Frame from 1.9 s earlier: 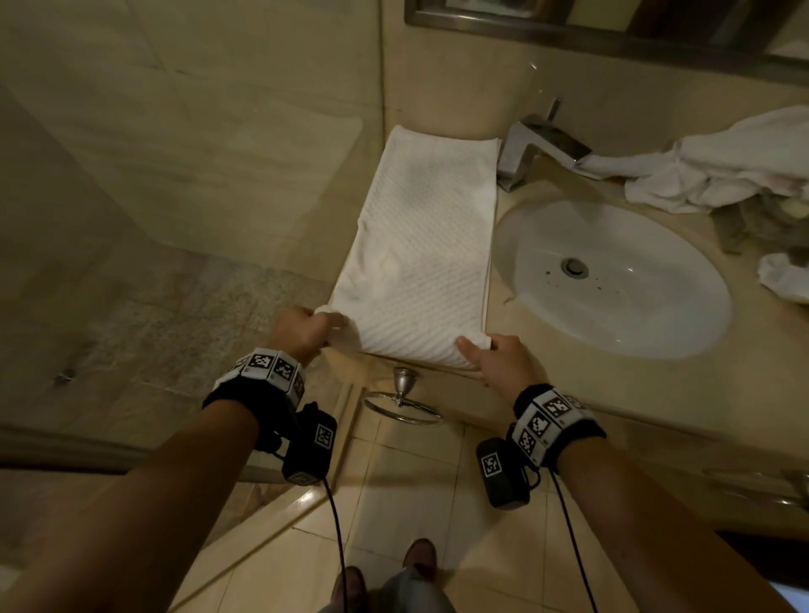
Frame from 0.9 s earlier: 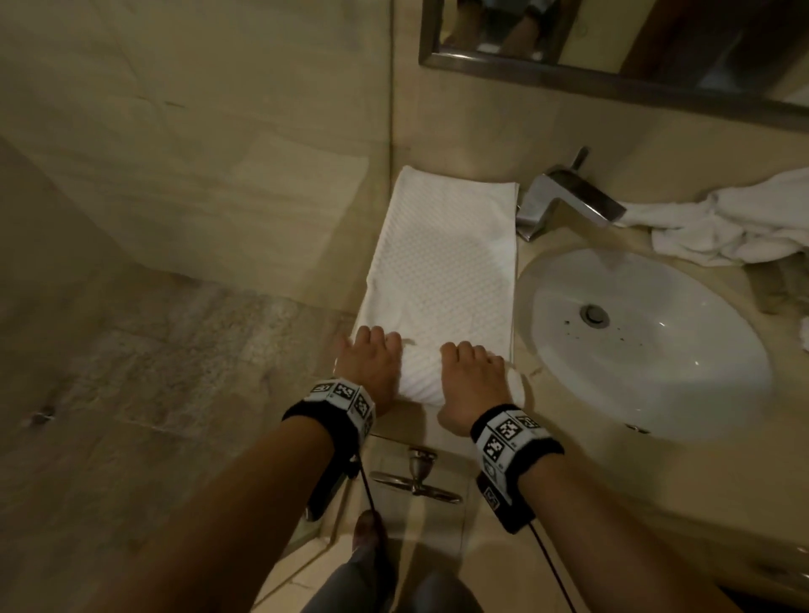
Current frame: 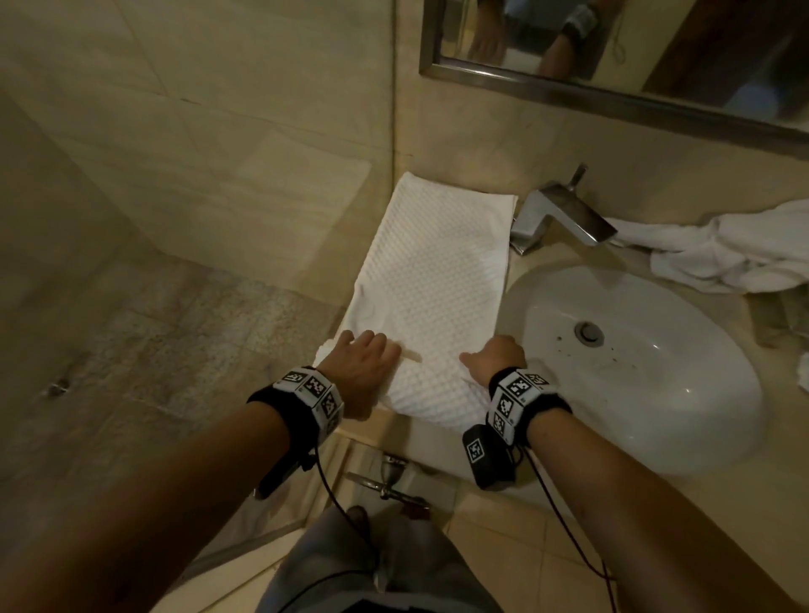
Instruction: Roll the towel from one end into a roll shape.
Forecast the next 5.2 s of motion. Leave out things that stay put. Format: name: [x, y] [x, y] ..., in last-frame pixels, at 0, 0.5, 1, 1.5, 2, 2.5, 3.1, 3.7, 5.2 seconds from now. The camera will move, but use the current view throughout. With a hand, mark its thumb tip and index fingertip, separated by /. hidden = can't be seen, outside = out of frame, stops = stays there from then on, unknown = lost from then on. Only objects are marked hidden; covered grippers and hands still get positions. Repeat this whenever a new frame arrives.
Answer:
white textured towel: [432, 297] [433, 301] [435, 281] [432, 275] [432, 269] [434, 264] [435, 264] [436, 256] [438, 267]
left hand: [366, 401]/[388, 353] [376, 396]/[400, 358] [377, 399]/[400, 345] [409, 372]/[412, 337] [392, 369]/[406, 332] [393, 353]/[421, 301] [385, 344]/[413, 299] [402, 328]/[417, 293] [409, 331]/[421, 289]
right hand: [459, 355]/[490, 352] [477, 367]/[490, 366] [418, 429]/[422, 353] [422, 389]/[429, 343] [415, 359]/[428, 325] [433, 368]/[439, 314] [433, 348]/[435, 307] [441, 333]/[436, 294] [415, 337]/[429, 307]

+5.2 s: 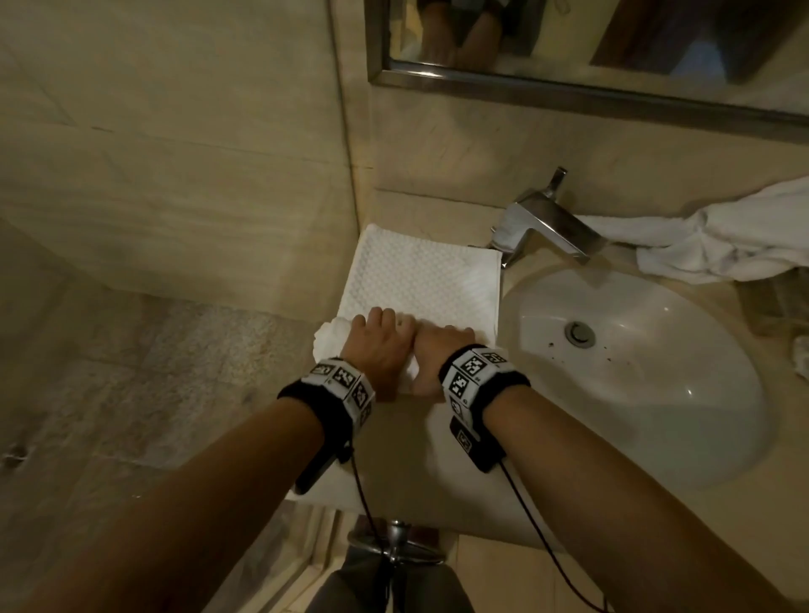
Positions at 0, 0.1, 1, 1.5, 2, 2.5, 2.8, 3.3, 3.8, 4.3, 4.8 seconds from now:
white textured towel: [420, 301] [419, 304] [417, 304] [421, 308] [422, 318] [419, 337] [420, 341] [421, 353] [424, 351] [418, 338] [423, 338]
left hand: [397, 377]/[403, 327] [399, 377]/[405, 330] [396, 380]/[409, 323] [422, 374]/[416, 323] [408, 355]/[417, 334] [398, 384]/[418, 333] [392, 391]/[412, 333] [392, 378]/[406, 333] [395, 376]/[408, 319] [420, 367]/[391, 311] [366, 289]/[354, 300]
right hand: [405, 385]/[415, 345] [414, 382]/[416, 341] [412, 377]/[420, 331] [425, 380]/[426, 327] [421, 384]/[428, 331] [421, 375]/[431, 343] [440, 397]/[425, 329] [447, 384]/[436, 332] [443, 375]/[432, 316] [425, 379]/[433, 313] [479, 310]/[489, 314]

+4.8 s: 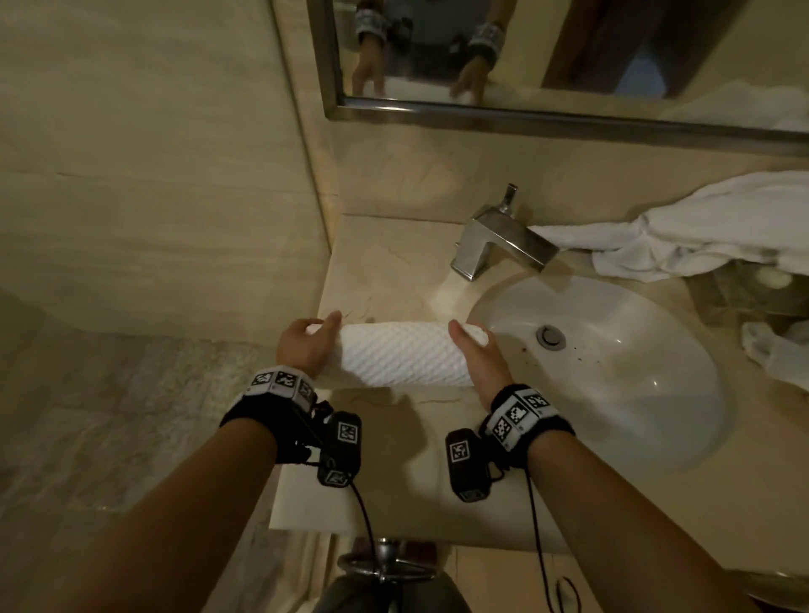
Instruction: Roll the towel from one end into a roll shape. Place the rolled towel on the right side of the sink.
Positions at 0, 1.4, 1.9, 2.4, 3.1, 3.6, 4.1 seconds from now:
white textured towel: [396, 354] [459, 363] [691, 389] outside outside outside outside
white textured towel: [779, 353] [779, 353] [779, 353] [779, 353] outside outside outside
left hand: [336, 310]/[327, 322] [402, 318]/[385, 331] [630, 335]/[604, 349] outside/[774, 399] outside/[796, 403] outside/[792, 398] outside/[771, 382]
right hand: [447, 322]/[458, 326] [519, 347]/[521, 358] [769, 372]/[747, 385] outside outside outside outside

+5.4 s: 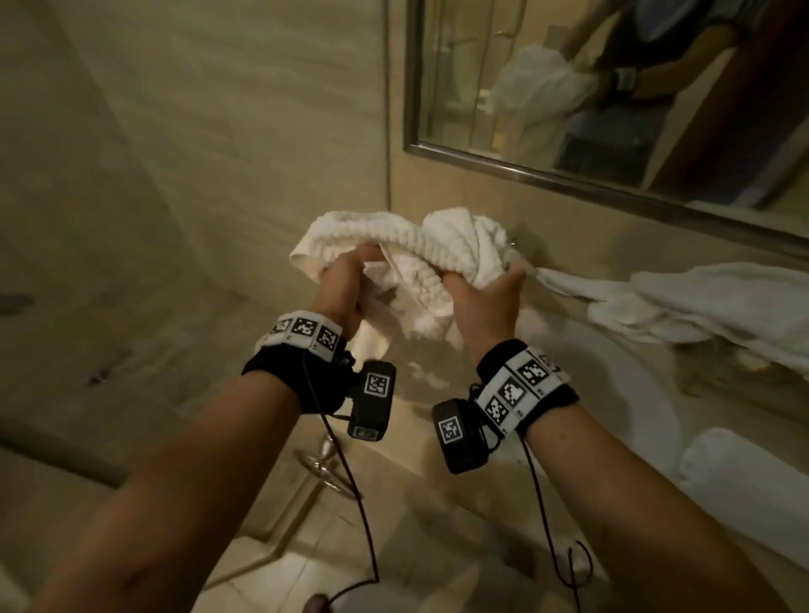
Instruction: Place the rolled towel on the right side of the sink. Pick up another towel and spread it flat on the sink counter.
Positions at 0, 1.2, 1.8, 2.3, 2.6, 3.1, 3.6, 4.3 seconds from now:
white textured towel: [407, 259] [280, 396] [293, 422] [295, 393] [304, 419] [309, 407] [317, 381] [311, 435]
left hand: [387, 254]/[401, 256] [231, 365]/[244, 301] [302, 355]/[322, 309] [284, 291]/[274, 279] [284, 380]/[309, 284] [274, 325]/[280, 317] [254, 300]/[242, 293] [234, 330]/[237, 333]
right hand: [440, 269]/[492, 252] [267, 283]/[268, 306] [308, 290]/[324, 303] [291, 361]/[316, 350] [284, 274]/[284, 300] [271, 363]/[287, 346] [350, 328]/[365, 323] [326, 407]/[347, 388]

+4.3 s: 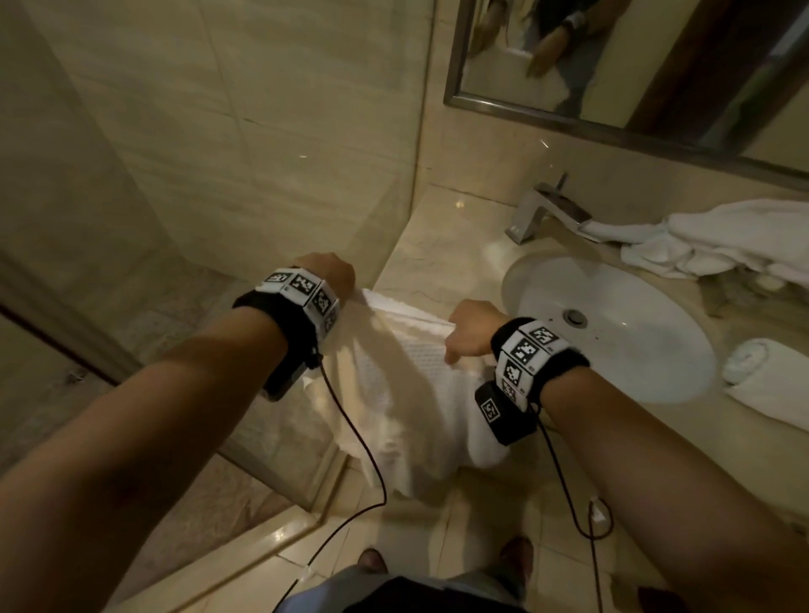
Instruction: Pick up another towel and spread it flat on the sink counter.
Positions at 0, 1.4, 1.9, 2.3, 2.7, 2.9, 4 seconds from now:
white textured towel: [407, 392] [430, 316] [438, 319] [436, 317] [440, 307] [439, 292] [442, 261]
left hand: [336, 292]/[335, 296] [380, 196]/[380, 199] [409, 248]/[418, 224] [408, 223]/[404, 227] [414, 206]/[409, 209] [413, 187]/[409, 189] [429, 184]/[424, 183]
right hand: [445, 358]/[455, 339] [499, 236]/[496, 236] [489, 235]/[494, 245] [491, 256]/[494, 263] [509, 247]/[507, 250] [505, 228]/[507, 228] [466, 208]/[488, 190]

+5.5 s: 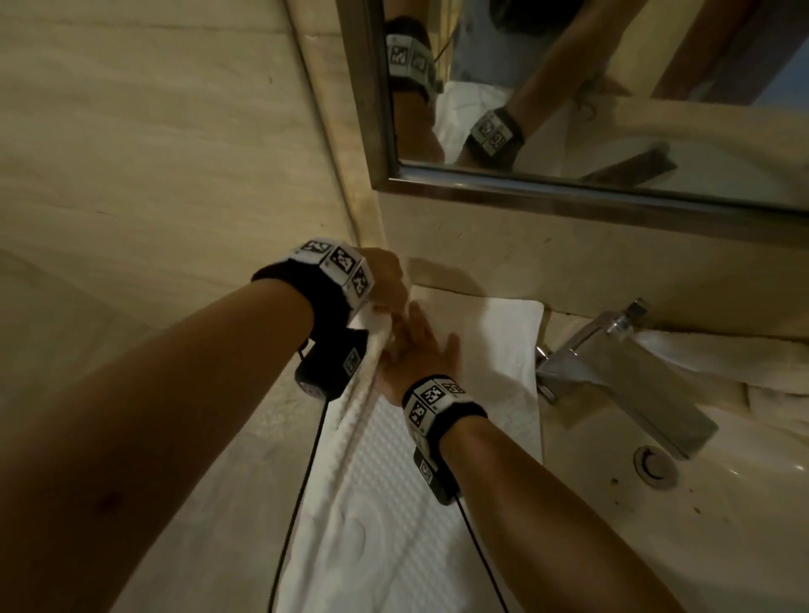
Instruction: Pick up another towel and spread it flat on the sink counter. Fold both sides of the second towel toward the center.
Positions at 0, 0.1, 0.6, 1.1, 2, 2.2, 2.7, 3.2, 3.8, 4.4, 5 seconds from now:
white textured towel: [407, 461] [401, 466] [402, 461] [419, 459] [440, 448] [436, 445] [432, 442] [437, 440] [438, 437] [433, 450] [418, 510]
left hand: [392, 304]/[384, 299] [391, 291]/[377, 287] [373, 292]/[367, 295] [440, 284]/[435, 300] [432, 319]/[459, 291] [416, 298]/[435, 281] [395, 298]/[398, 277] [391, 285]/[388, 274] [391, 276]/[394, 273] [391, 288]/[374, 263] [365, 440]/[360, 371]
right hand: [383, 353]/[393, 313] [378, 351]/[396, 306] [382, 338]/[401, 294] [443, 327]/[440, 321] [520, 335]/[517, 294] [516, 316]/[527, 305] [519, 312]/[550, 306] [524, 322]/[524, 316] [528, 304]/[536, 304] [517, 311]/[537, 289] [465, 402]/[473, 355]

